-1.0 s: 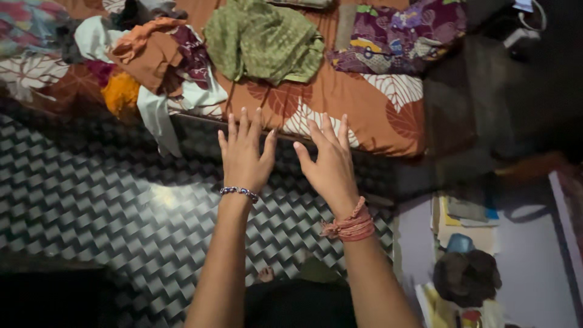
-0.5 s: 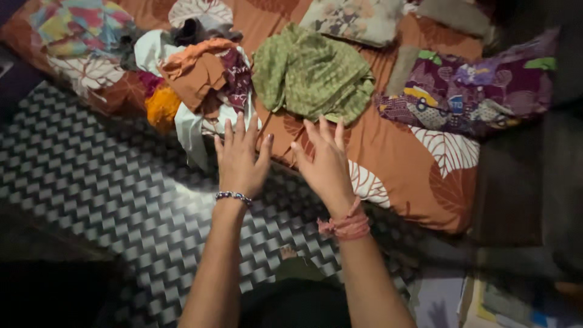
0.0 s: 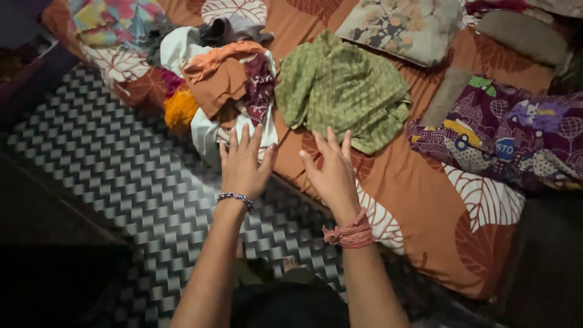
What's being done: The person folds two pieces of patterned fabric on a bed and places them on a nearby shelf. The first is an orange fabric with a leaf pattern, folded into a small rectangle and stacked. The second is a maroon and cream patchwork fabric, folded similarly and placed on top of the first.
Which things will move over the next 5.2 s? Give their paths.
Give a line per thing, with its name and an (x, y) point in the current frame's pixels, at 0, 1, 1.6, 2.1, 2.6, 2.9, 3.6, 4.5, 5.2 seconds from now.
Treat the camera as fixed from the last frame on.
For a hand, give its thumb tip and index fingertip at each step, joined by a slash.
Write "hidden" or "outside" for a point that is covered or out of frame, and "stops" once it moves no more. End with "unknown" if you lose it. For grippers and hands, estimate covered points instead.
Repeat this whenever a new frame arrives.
orange fabric with white leaf pattern: (219, 85) (214, 65) (219, 68) (239, 71) (299, 119) (302, 183) (367, 289) outside outside
left hand: (272, 147)/(259, 124) (229, 99)/(227, 84) (228, 91)/(226, 89) (245, 61)/(245, 66) (295, 134)/(300, 134) (312, 185)/(321, 184) (353, 277)/(376, 272) outside outside
right hand: (303, 155)/(315, 131) (240, 85)/(254, 77) (250, 102)/(268, 97) (248, 99)/(266, 95) (313, 128)/(326, 131) (333, 189)/(362, 195) (387, 289)/(395, 285) outside outside

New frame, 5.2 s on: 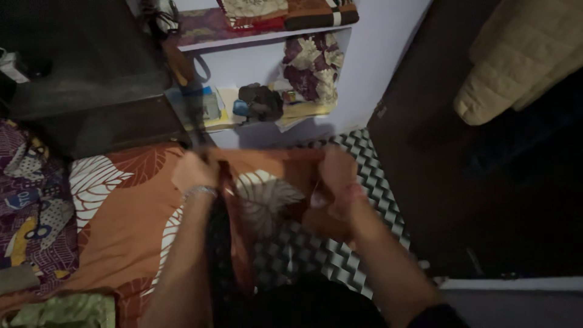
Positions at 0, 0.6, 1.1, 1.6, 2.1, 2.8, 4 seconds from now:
orange fabric with white leaf pattern: (271, 194) (251, 182) (158, 138) (227, 259) (154, 181) (143, 159) (247, 289)
left hand: (211, 154)/(205, 153) (200, 209)/(195, 209) (85, 181)/(82, 173) (152, 260)/(160, 252) (150, 276)/(141, 252) (75, 227)/(43, 200) (201, 270)/(192, 266)
right hand: (326, 155)/(324, 152) (303, 198)/(293, 194) (234, 115)/(216, 89) (252, 208)/(248, 207) (231, 197)/(212, 186) (239, 132)/(222, 105) (274, 237)/(274, 236)

